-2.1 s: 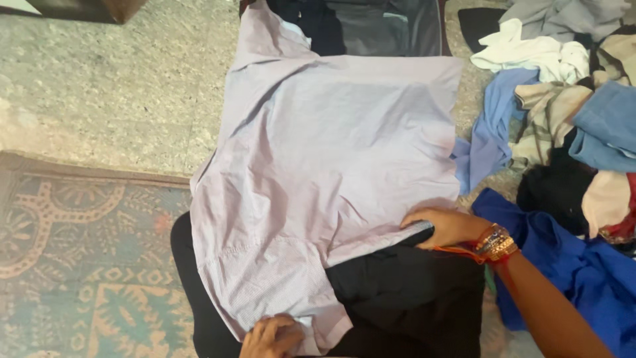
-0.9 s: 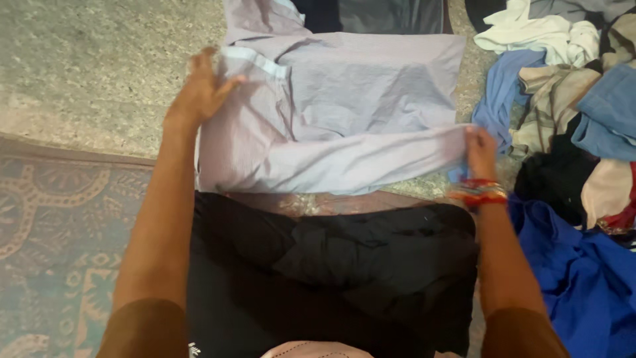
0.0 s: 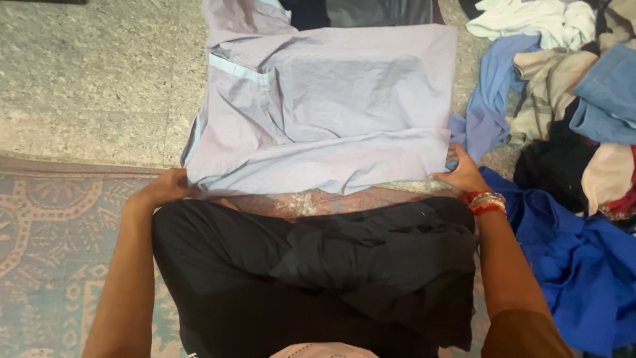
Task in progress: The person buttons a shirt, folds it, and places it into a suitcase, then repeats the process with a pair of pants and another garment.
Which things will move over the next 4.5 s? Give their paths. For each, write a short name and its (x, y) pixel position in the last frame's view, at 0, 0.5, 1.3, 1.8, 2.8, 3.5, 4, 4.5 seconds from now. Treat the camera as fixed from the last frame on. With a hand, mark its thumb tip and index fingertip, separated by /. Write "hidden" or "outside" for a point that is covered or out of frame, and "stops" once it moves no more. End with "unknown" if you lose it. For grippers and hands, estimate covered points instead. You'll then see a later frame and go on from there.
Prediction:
lavender button-up shirt: (323, 111) (326, 111) (318, 135) (334, 135) (330, 129) (314, 154) (316, 155) (319, 152)
left hand: (197, 194)/(195, 182) (185, 183)/(185, 175) (168, 188)/(174, 180) (268, 18)/(281, 4) unknown
right hand: (431, 176)/(441, 150) (462, 159)/(464, 153) (468, 182)/(461, 170) (426, 88)/(424, 68) (457, 80)/(468, 63) (445, 159)/(443, 146) (462, 143)/(467, 133) (457, 133)/(462, 123)

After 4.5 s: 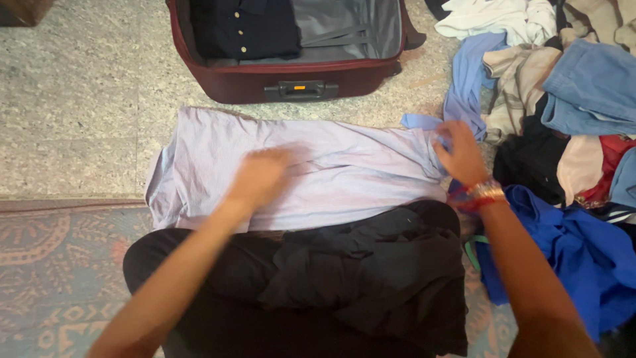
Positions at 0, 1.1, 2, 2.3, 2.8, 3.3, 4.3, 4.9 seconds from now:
lavender button-up shirt: (298, 174) (293, 176) (299, 179) (299, 177) (295, 177) (282, 175) (246, 181) (247, 173)
left hand: (296, 180)/(295, 161) (365, 144)/(363, 121) (281, 181)/(290, 161) (314, 198)/(316, 166) (360, 188)/(353, 149) (317, 149)/(325, 138) (315, 178)/(303, 150) (285, 194)/(297, 179)
right hand: (432, 144)/(437, 135) (434, 125)/(432, 117) (443, 180)/(439, 171) (425, 167)/(445, 169) (414, 179)/(439, 176) (380, 172)/(387, 154) (332, 163)/(341, 162) (337, 212)/(355, 182)

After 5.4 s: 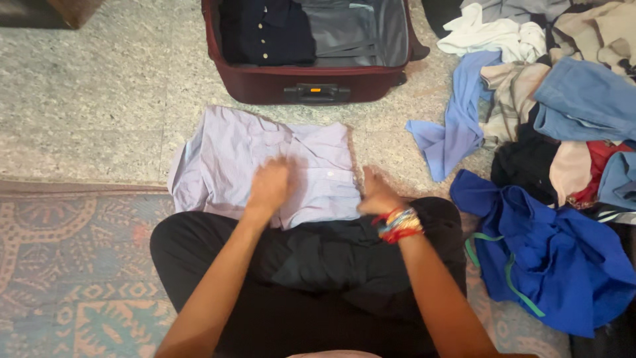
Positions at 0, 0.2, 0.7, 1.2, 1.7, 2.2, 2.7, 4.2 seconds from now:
lavender button-up shirt: (266, 169) (270, 169) (273, 167) (267, 168) (349, 155) (313, 152) (308, 155) (312, 161)
left hand: (297, 181)/(289, 166) (298, 146)/(284, 130) (275, 132)/(276, 113) (338, 164)/(344, 136) (367, 170)/(353, 137) (291, 144)/(282, 133) (305, 152)/(291, 124) (281, 147)/(255, 133)
right hand: (362, 209)/(367, 167) (350, 168)/(361, 151) (347, 168)/(355, 170) (341, 171)/(346, 175) (423, 142)/(427, 141) (324, 146)/(325, 138) (323, 176)/(339, 161) (349, 162)/(370, 153)

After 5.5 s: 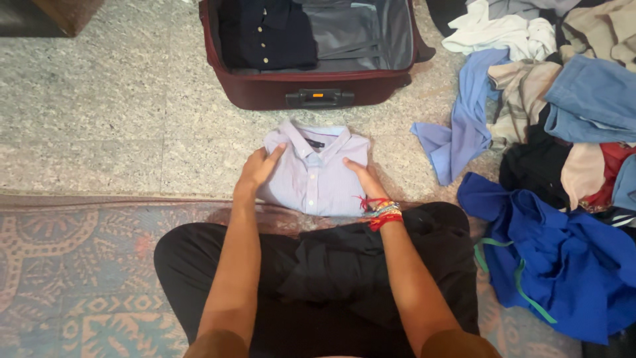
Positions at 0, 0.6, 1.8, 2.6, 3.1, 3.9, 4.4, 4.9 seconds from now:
lavender button-up shirt: (315, 171) (324, 80) (276, 29) stops
light blue denim pants: (593, 101) (593, 101) (593, 101) outside (573, 100) (411, 172) (375, 171) (372, 164)
left hand: (283, 146)/(269, 150) (251, 85)/(239, 55) (258, 54)/(249, 28) (305, 98)/(298, 65) (415, 152)/(400, 91) (347, 170)/(340, 137) (284, 171)/(278, 164) (285, 202)/(280, 179)
right hand: (347, 160)/(344, 163) (380, 79)/(388, 65) (305, 49)/(322, 18) (598, 104)/(621, 97) (612, 36)/(603, 39) (412, 156)/(396, 107) (361, 146)/(362, 139) (377, 129)/(382, 117)

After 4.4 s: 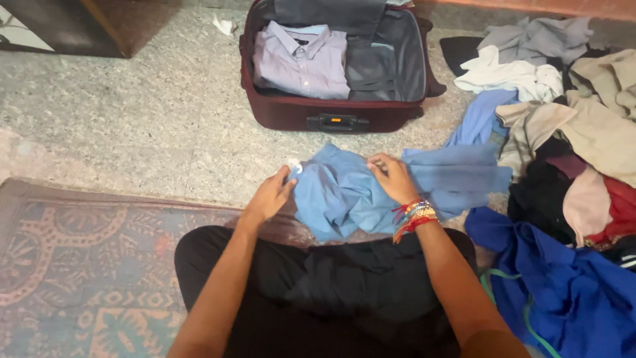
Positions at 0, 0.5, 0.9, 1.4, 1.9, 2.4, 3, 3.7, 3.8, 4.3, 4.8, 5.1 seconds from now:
light blue denim pants: (383, 191) (381, 185) (388, 193) (383, 191) (482, 159) (585, 141) (352, 172) (361, 179) (363, 177) (368, 166) (359, 168) (360, 152)
left hand: (295, 185)/(291, 179) (294, 216)/(291, 194) (300, 213)/(290, 194) (294, 207)/(286, 195) (379, 203)/(387, 187) (511, 202)/(501, 177) (262, 237)/(257, 211) (281, 223)/(291, 211) (282, 217)/(290, 203) (305, 193)/(299, 181) (288, 159)/(285, 156) (254, 140)/(241, 122)
right hand: (371, 167)/(372, 161) (387, 152)/(392, 142) (387, 165)/(400, 150) (416, 148)/(423, 140) (555, 117)/(570, 112) (567, 47)/(577, 29) (267, 103)/(265, 85) (404, 232)/(400, 210) (402, 227)/(399, 209) (423, 174)/(418, 172) (455, 157)/(451, 142) (555, 138)/(546, 127)

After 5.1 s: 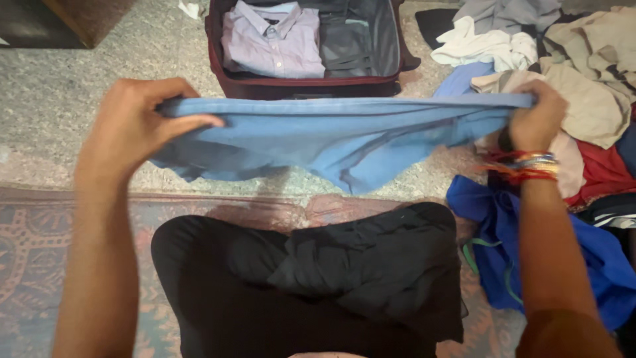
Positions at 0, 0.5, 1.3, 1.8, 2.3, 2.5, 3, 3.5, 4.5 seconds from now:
light blue denim pants: (333, 134) (334, 137) (323, 211) (322, 207) (317, 213) (324, 224) (324, 216) (354, 220) (334, 244)
left hand: (217, 125)/(203, 108) (147, 103)/(149, 98) (195, 277)/(180, 264) (217, 172)/(205, 152) (202, 148)/(198, 137) (209, 156)/(207, 146) (204, 147)/(202, 140) (168, 275)/(185, 252) (179, 295)/(183, 271)
right hand: (527, 111)/(518, 100) (592, 124)/(587, 113) (511, 266)/(495, 256) (410, 138)/(409, 133) (485, 125)/(484, 116) (435, 177)/(427, 157) (490, 155)/(491, 153) (576, 239)/(562, 232) (464, 276)/(467, 257)

